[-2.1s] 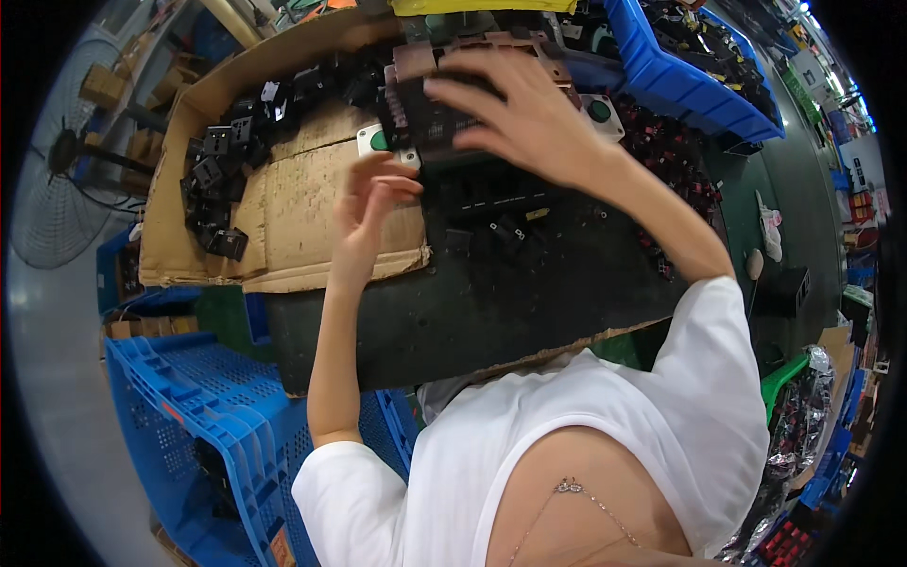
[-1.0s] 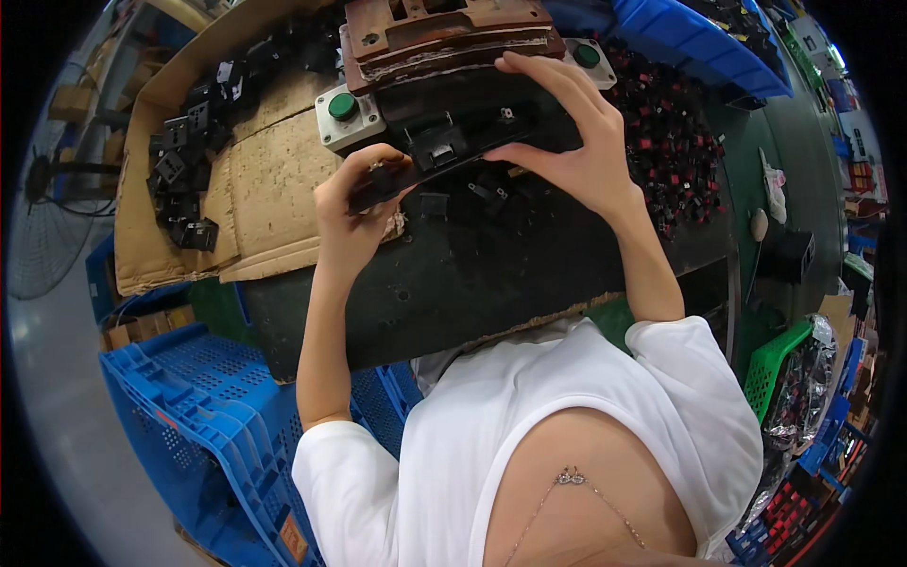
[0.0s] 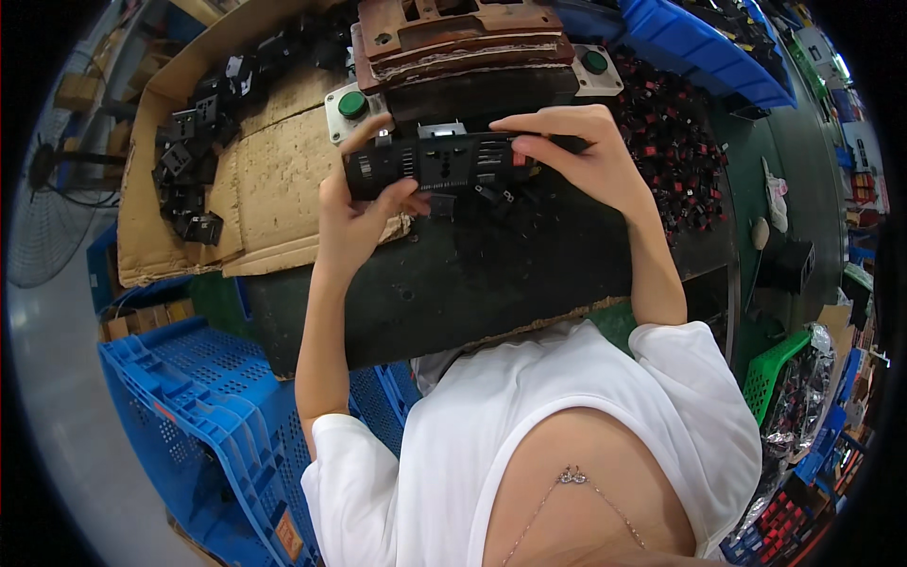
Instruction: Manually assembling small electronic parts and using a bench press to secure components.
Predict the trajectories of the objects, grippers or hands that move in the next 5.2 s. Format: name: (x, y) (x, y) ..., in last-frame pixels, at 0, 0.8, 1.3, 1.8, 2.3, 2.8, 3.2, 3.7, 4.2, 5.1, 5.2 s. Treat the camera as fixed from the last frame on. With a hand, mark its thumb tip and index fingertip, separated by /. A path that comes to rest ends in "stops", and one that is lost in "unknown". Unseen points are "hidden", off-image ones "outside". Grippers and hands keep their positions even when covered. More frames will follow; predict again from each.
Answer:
black faceplate with sockets and red switch: (442, 162) (438, 155) (432, 178) (283, 195) hidden hidden hidden hidden hidden hidden hidden
black slotted faceplate: hidden hidden hidden hidden (475, 143) (464, 142) (471, 117) outside (437, 8) stops
large black power socket: hidden hidden hidden hidden hidden hidden (275, 117) (305, 127) (314, 141) (314, 148) (304, 146)
left hand: (410, 180)/(388, 123) (355, 206)/(389, 118) (421, 210)/(408, 190) (184, 275)/(169, 213) (181, 149)/(170, 130) (185, 128)/(182, 101) (295, 124)/(254, 101) (324, 134)/(287, 113) (335, 150)/(304, 120) (331, 166)/(295, 129) (321, 163)/(285, 129)
right hand: (514, 155)/(500, 122) (510, 133)/(483, 148) (509, 140)/(481, 150) (526, 121)/(475, 128) (506, 152)/(504, 134) (495, 152)/(495, 138) (506, 110)/(495, 92) outside (487, 19)/(474, 3) (463, 20)/(458, 4) (463, 20)/(467, 3)

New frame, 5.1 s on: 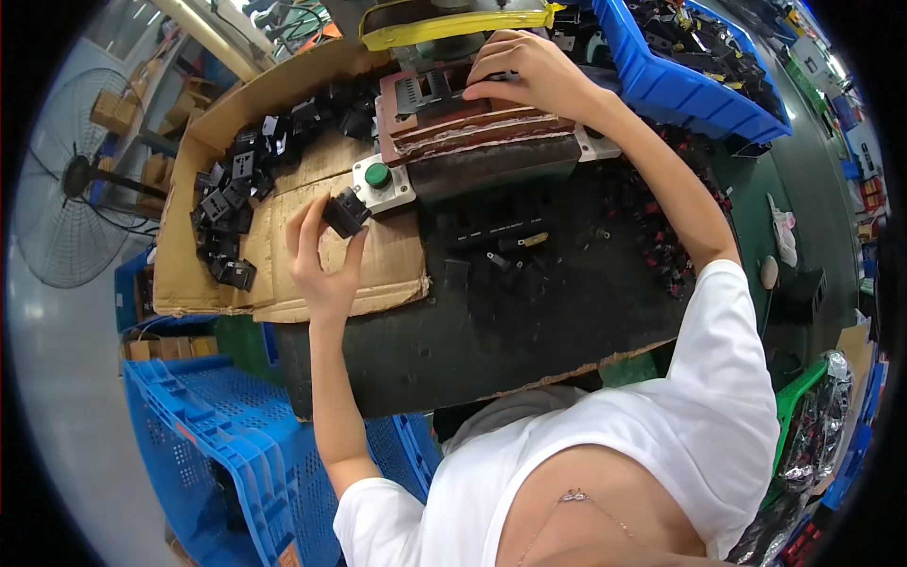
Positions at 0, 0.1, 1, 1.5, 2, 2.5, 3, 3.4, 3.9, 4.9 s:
black slotted faceplate: (446, 88) (448, 85) (466, 79) stops
large black power socket: (344, 213) (335, 210) (448, 77) (440, 67) (444, 77) (467, 75) stops
small black power socket: hidden hidden hidden hidden hidden hidden hidden (504, 149) (418, 80) (432, 74)
left hand: (360, 229)/(328, 194) (350, 226)/(318, 193) (446, 93)/(426, 58) (440, 73)/(435, 47) (447, 86)/(442, 60) (539, 270)/(532, 238) (524, 265)/(520, 246) (446, 138)/(447, 127) (401, 56)/(396, 59) (413, 63)/(402, 69)
right hand: (476, 94)/(471, 78) (475, 95)/(479, 77) (665, 155)/(657, 156) (658, 157)/(654, 159) (625, 182)/(638, 176) (614, 191)/(622, 181) (639, 178)/(624, 156) (651, 175)/(625, 156) (658, 174)/(633, 157) (648, 183)/(626, 164)

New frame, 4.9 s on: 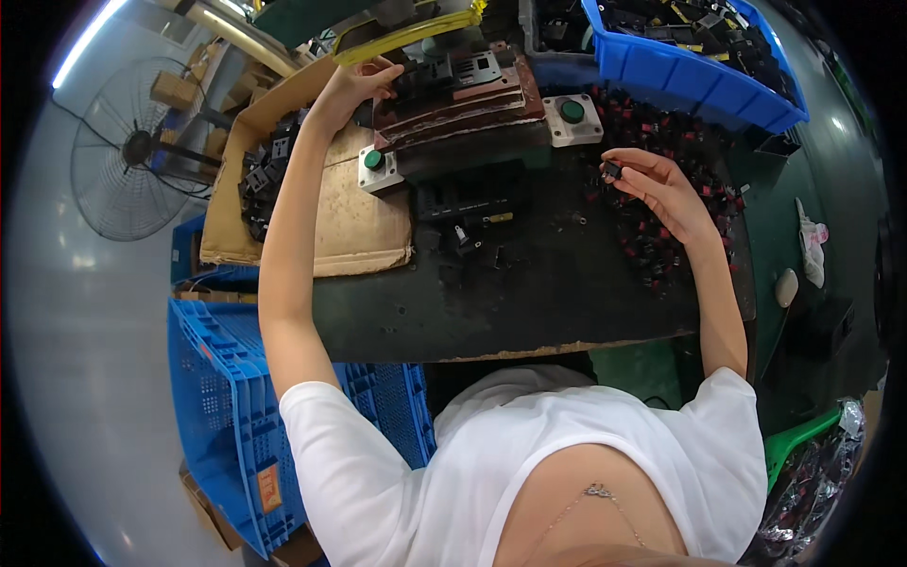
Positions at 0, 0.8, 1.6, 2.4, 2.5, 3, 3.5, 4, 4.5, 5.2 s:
black slotted faceplate: (446, 75) (446, 75) (446, 75) (446, 75) (446, 75) (446, 75) (446, 75) (446, 75) (436, 79) (428, 185)
red rocker switch: (611, 172) (600, 150) (524, 44) (521, 53) (521, 52) (516, 57) (516, 57) (516, 57) hidden hidden
left hand: (401, 67)/(396, 71) (371, 69)/(369, 67) (400, 185)/(383, 156) (403, 190)/(388, 162) (403, 189)/(388, 163) (401, 182)/(390, 166) (400, 182)/(389, 166) (366, 175)/(335, 155) (379, 179)/(346, 157) (425, 201)/(420, 188)
right hand: (625, 169)/(606, 150) (607, 151)/(586, 135) (502, 54)/(492, 36) (500, 63)/(484, 47) (503, 62)/(487, 44) (596, 116)/(604, 110) (596, 125)/(601, 117) (594, 120)/(600, 112) (446, 94)/(439, 62) (438, 207)/(407, 176)

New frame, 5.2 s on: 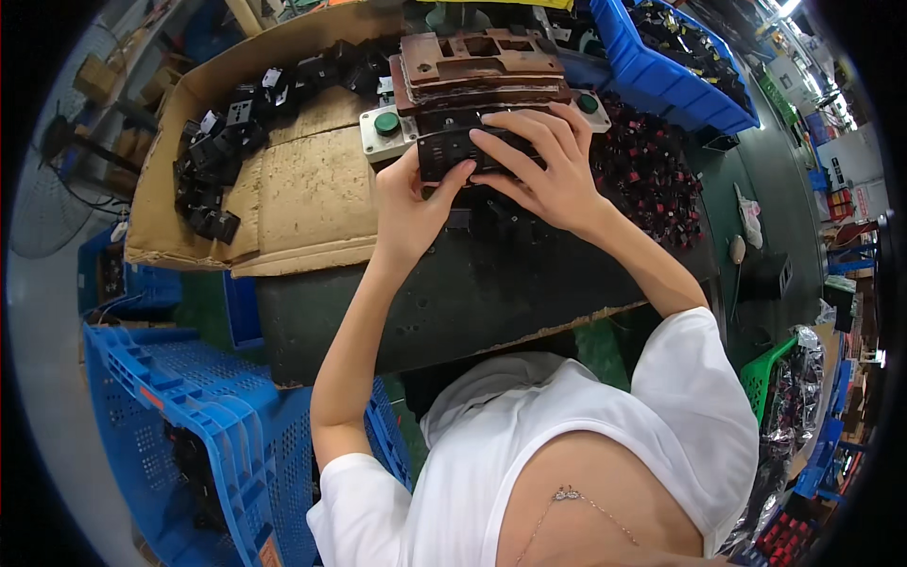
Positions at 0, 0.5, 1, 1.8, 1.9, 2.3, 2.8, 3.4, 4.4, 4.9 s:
black slotted faceplate: (482, 147) (492, 149) (476, 142) (482, 164) (490, 161) (478, 162) (456, 178) (127, 526) hidden hidden
large black power socket: hidden hidden (475, 129) (480, 157) (485, 155) (475, 155) (454, 169) hidden hidden hidden
small black power socket: hidden hidden hidden hidden (441, 153) (429, 152) (399, 183) hidden hidden hidden
red rocker switch: hidden hidden (530, 141) (535, 161) (540, 156) (525, 154) (520, 154) hidden hidden hidden
black slotted faceplate: hidden hidden hidden hidden hidden hidden hidden (486, 166) (491, 147) (457, 52)
large black power socket: hidden hidden hidden hidden hidden hidden hidden hidden (228, 114) (324, 46)
left hand: (470, 167)/(460, 153) (460, 172)/(440, 182) (443, 168)/(424, 161) (437, 164)/(437, 168) (428, 157)/(436, 181) (402, 146)/(417, 194) (390, 204)/(411, 214) (124, 408)/(109, 390) (236, 118)/(219, 99) (339, 59)/(310, 27)
right hand: (486, 174)/(476, 132) (485, 168)/(492, 133) (526, 146)/(551, 90) (545, 170)/(553, 192) (558, 152)/(573, 195) (548, 141)/(557, 176) (571, 154)/(569, 194) (546, 144)/(539, 176) (526, 153)/(517, 140) (483, 62)/(476, 45)

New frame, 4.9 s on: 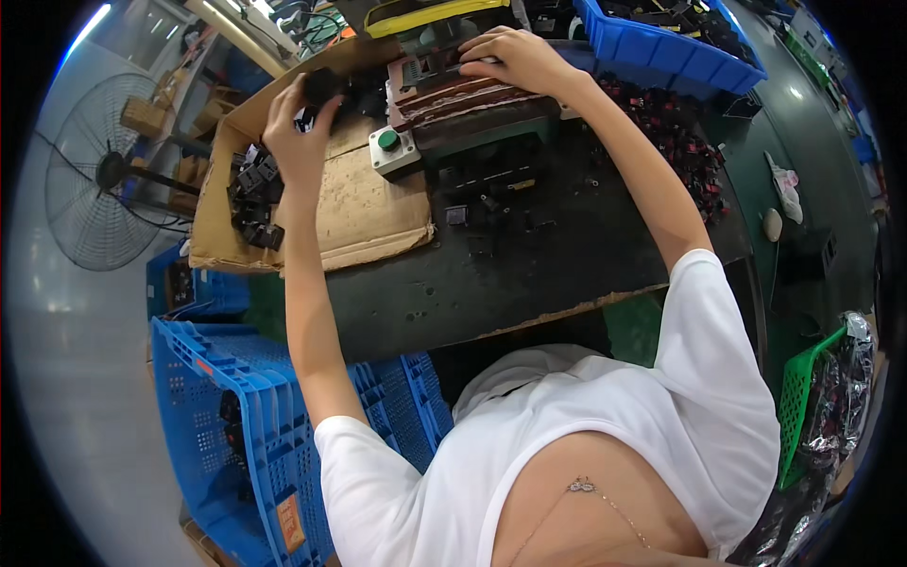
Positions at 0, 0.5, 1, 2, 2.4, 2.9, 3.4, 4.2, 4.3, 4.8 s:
black slotted faceplate: (446, 64) (464, 56) stops
large black power socket: (322, 86) (441, 51) (449, 45) hidden hidden hidden hidden hidden hidden hidden
left hand: (336, 94)/(307, 73) (452, 61)/(438, 39) (441, 61)/(433, 37) (507, 70)/(481, 41) (435, 86)/(408, 69) (463, 96)/(452, 83) (463, 98)/(451, 87) (456, 102)/(449, 96) stops
right hand: (468, 69)/(461, 54) (629, 121)/(621, 108) (670, 168)/(665, 160) (604, 155)/(605, 137) (624, 89)/(621, 74) (601, 11)/outside (566, 2)/outside outside stops

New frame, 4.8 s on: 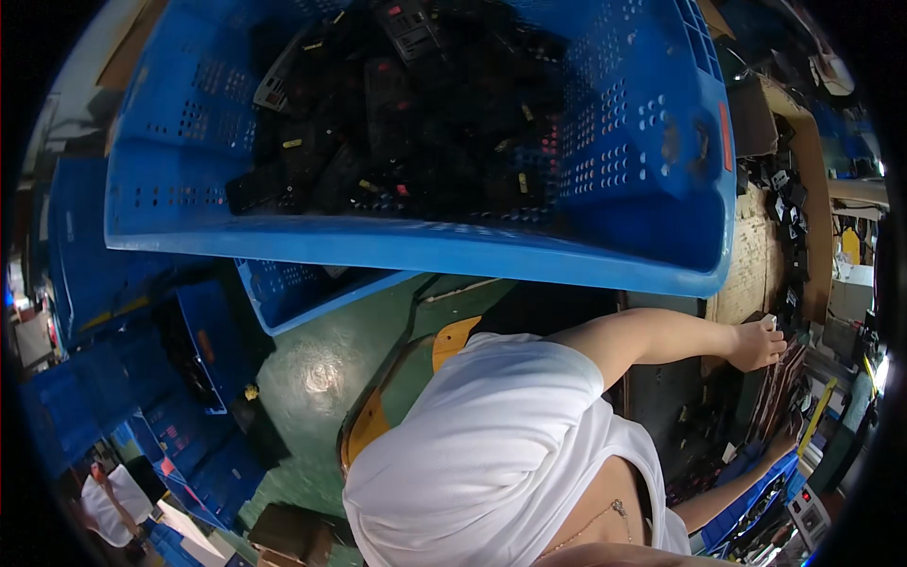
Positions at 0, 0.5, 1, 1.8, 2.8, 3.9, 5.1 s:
small black power socket: hidden hidden (684, 415) (684, 415) (698, 416) (798, 375) (797, 376)
left hand: (762, 365)/(765, 357) (755, 351)/(763, 342) (759, 342)/(757, 336) (762, 336)/(760, 331) (760, 340)/(763, 340) (754, 340)/(760, 342) (751, 339)/(758, 343)
right hand: (790, 417)/(796, 410) (786, 405)/(795, 398) (787, 412)/(791, 409) (767, 426)/(772, 423) (683, 414)/(695, 410) (791, 370)/(795, 376) (787, 380)/(795, 377)

